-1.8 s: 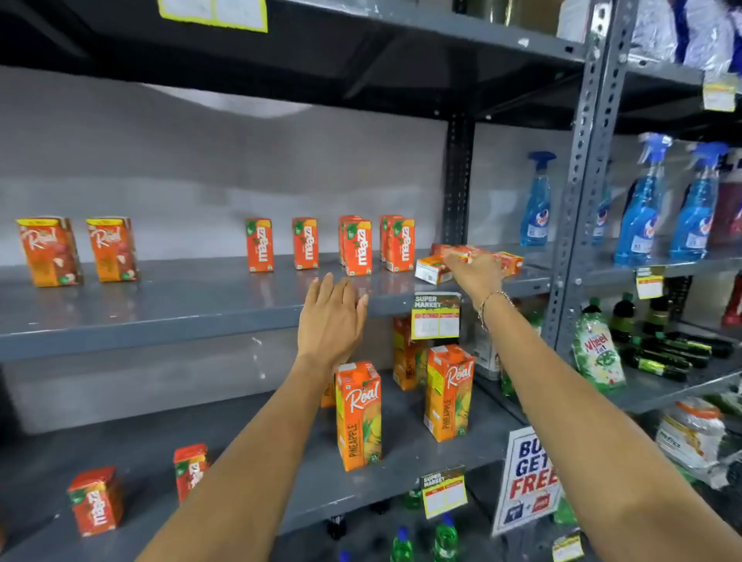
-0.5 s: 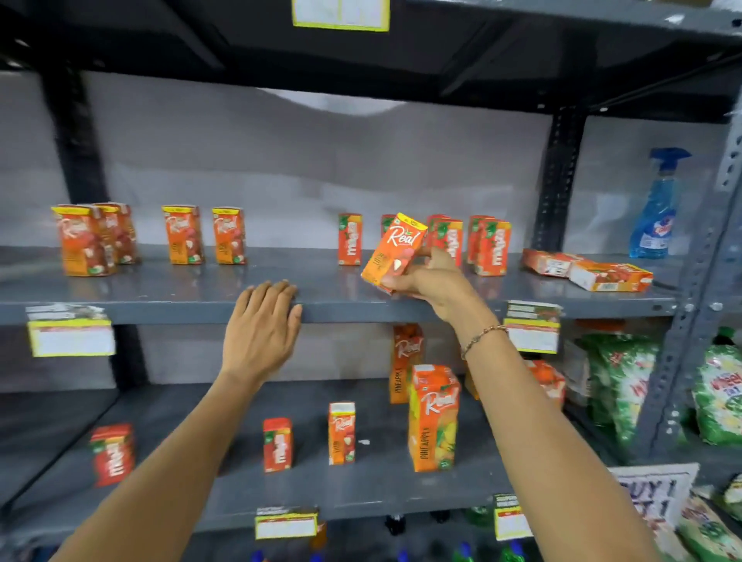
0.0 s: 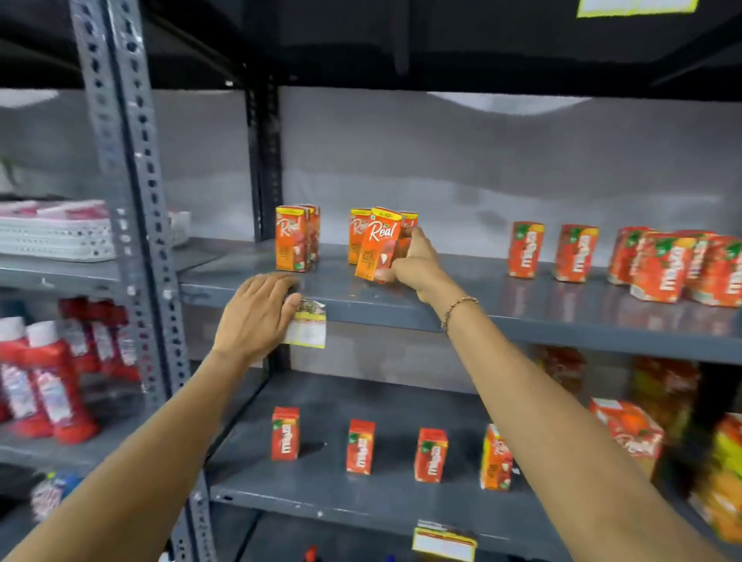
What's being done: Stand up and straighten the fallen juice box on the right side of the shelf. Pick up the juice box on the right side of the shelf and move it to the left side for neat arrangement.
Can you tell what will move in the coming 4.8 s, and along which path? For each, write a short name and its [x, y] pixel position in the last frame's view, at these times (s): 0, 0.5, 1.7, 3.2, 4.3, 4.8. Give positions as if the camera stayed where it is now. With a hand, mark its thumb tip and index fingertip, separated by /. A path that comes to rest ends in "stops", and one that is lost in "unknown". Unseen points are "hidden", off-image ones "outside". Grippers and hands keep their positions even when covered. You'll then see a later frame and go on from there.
small orange Real litchi juice box: [378, 246] [340, 243] stops
small orange Real litchi juice box: hidden hidden outside [539, 257] [382, 246] [382, 246]
left hand: [297, 289]/[286, 291] [279, 290]/[273, 296] [687, 343]/[656, 329] [404, 303]/[388, 307] [324, 294]/[312, 298] [473, 310]/[460, 313]
right hand: [377, 273]/[392, 236] [336, 266]/[355, 228] outside [535, 297]/[545, 260] [380, 273]/[399, 237] [598, 281]/[593, 268]

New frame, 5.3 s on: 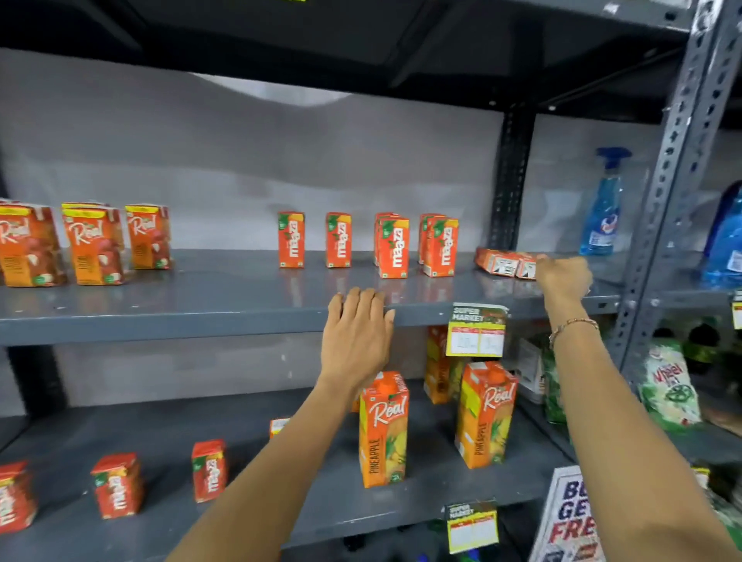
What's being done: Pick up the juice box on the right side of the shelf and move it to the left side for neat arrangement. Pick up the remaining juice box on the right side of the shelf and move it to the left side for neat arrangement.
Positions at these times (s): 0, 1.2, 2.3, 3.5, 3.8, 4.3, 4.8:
small red Maaza juice box: [529, 267] [529, 258] [274, 234] [261, 246] stops
small red Maaza juice box: [496, 262] [496, 262] [496, 262] [492, 262] [492, 263] [497, 250] [459, 234]
left hand: [386, 311]/[375, 305] [402, 311]/[390, 300] [173, 315]/[169, 305] [348, 318]/[337, 309] [345, 316]/[335, 305] [345, 318]/[334, 303] [275, 312]/[267, 305]
right hand: [544, 257]/[559, 269] [528, 265]/[541, 264] [265, 264]/[283, 249] [499, 242]/[519, 261] [492, 257]/[511, 262] [492, 273]/[508, 263] [441, 267]/[446, 256]

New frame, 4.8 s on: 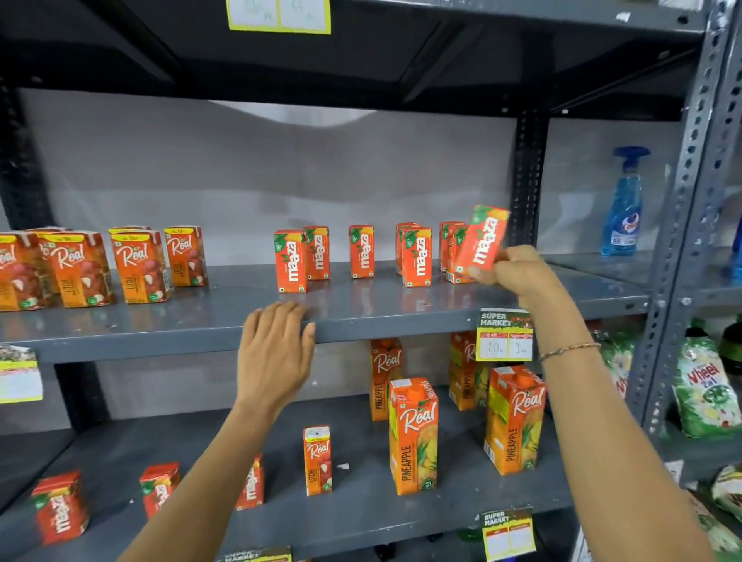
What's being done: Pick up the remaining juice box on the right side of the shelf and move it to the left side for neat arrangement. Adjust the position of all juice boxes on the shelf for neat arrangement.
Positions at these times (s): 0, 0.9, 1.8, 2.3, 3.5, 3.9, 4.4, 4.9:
small orange Real litchi juice box: [79, 269] [79, 269] [79, 269] [79, 269] [79, 269] [79, 263] [105, 263] [104, 262]
small orange Real litchi juice box: [140, 267] [140, 267] [140, 267] [140, 267] [140, 267] [141, 262] [169, 260] [166, 261]
small red Maaza juice box: [290, 261] [290, 261] [303, 255] [314, 256] stops
small red Maaza juice box: [482, 241] [348, 258] [366, 253] stops
left hand: [309, 323]/[300, 317] [227, 326]/[225, 327] [318, 277]/[286, 257] [332, 276]/[297, 256] [61, 280]/[28, 269] [97, 289]/[58, 274] [126, 287]/[87, 269] [127, 290]/[81, 268]
right hand: [466, 274]/[470, 262] [337, 283]/[355, 265] [348, 277]/[379, 252] [350, 279]/[378, 253] [201, 277]/[205, 285] [107, 289]/[174, 253] [144, 287]/[187, 260] [137, 293]/[185, 264]

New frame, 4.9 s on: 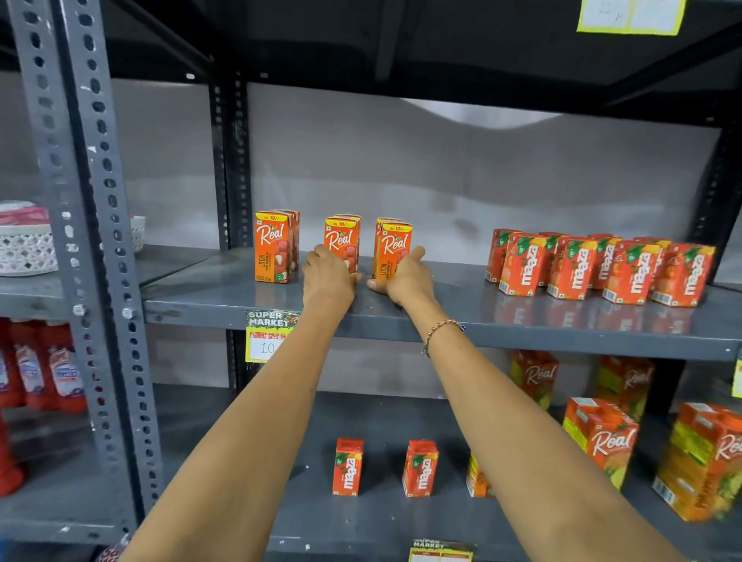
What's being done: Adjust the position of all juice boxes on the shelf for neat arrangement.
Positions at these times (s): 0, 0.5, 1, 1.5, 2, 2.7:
left hand: [359, 275]/[320, 250] [402, 278]/[367, 247] [408, 280]/[371, 249] [410, 281]/[366, 244] stops
right hand: [368, 279]/[405, 256] [500, 292]/[528, 287] [499, 282]/[540, 265] [521, 287]/[542, 281] [547, 284]/[591, 269] [558, 294]/[590, 279]

